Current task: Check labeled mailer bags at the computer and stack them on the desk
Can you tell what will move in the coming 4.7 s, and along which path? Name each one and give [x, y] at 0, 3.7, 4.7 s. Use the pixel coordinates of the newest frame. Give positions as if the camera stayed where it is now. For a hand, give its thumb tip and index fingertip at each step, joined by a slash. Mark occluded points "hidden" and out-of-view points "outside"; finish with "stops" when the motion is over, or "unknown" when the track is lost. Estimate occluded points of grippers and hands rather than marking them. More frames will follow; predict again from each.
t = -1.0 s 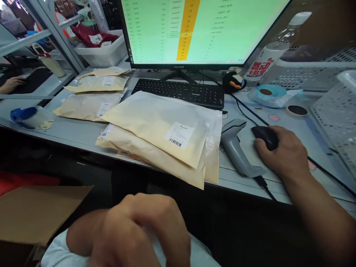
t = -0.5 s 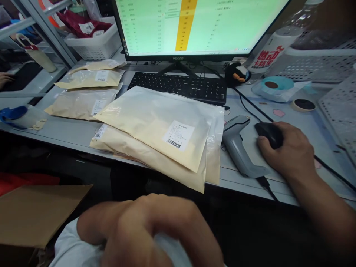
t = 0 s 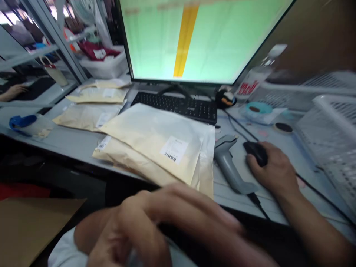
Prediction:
large cream mailer bag with barcode label: [153, 137] [153, 137] [161, 142]

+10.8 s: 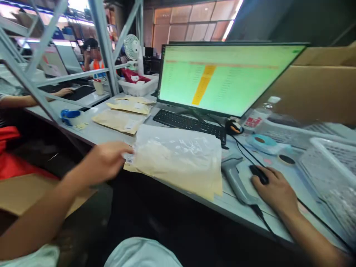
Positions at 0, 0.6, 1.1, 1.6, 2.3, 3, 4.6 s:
pair of cream and white mailer bags: [175, 159] [175, 159] [175, 159] [174, 161] [184, 163] [179, 159] [165, 154]
gray barcode scanner: [236, 180] [236, 180] [236, 180] [236, 180] [236, 180] [236, 180] [246, 239]
black computer mouse: [259, 174] [255, 174] [256, 174] [259, 173] [258, 176] [260, 173] [267, 179]
right hand: [254, 172]/[256, 166] [248, 172]/[254, 165] [252, 173]/[254, 165] [255, 175]/[260, 168] [255, 176]/[252, 168] [256, 174]/[262, 165] outside/[253, 266]

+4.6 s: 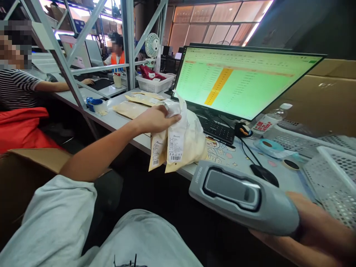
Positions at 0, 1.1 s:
pair of cream and white mailer bags: [181, 139] [165, 145]
gray barcode scanner: [242, 197] [239, 149]
left hand: [186, 119]/[165, 121] [149, 127]/[143, 130]
right hand: [246, 220]/[245, 213] [235, 155]/[240, 147]

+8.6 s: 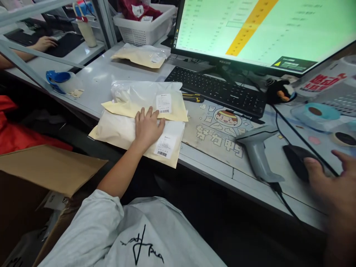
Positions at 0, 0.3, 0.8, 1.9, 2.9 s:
small yellow mailer bag: [146, 101] [152, 104] [155, 106] stops
black computer mouse: [300, 162] [313, 160] [318, 158] [339, 158] [338, 159]
left hand: [163, 119]/[158, 111] [165, 118]/[162, 122] [166, 135]/[166, 128] [167, 129]/[168, 121] [224, 179]/[209, 170]

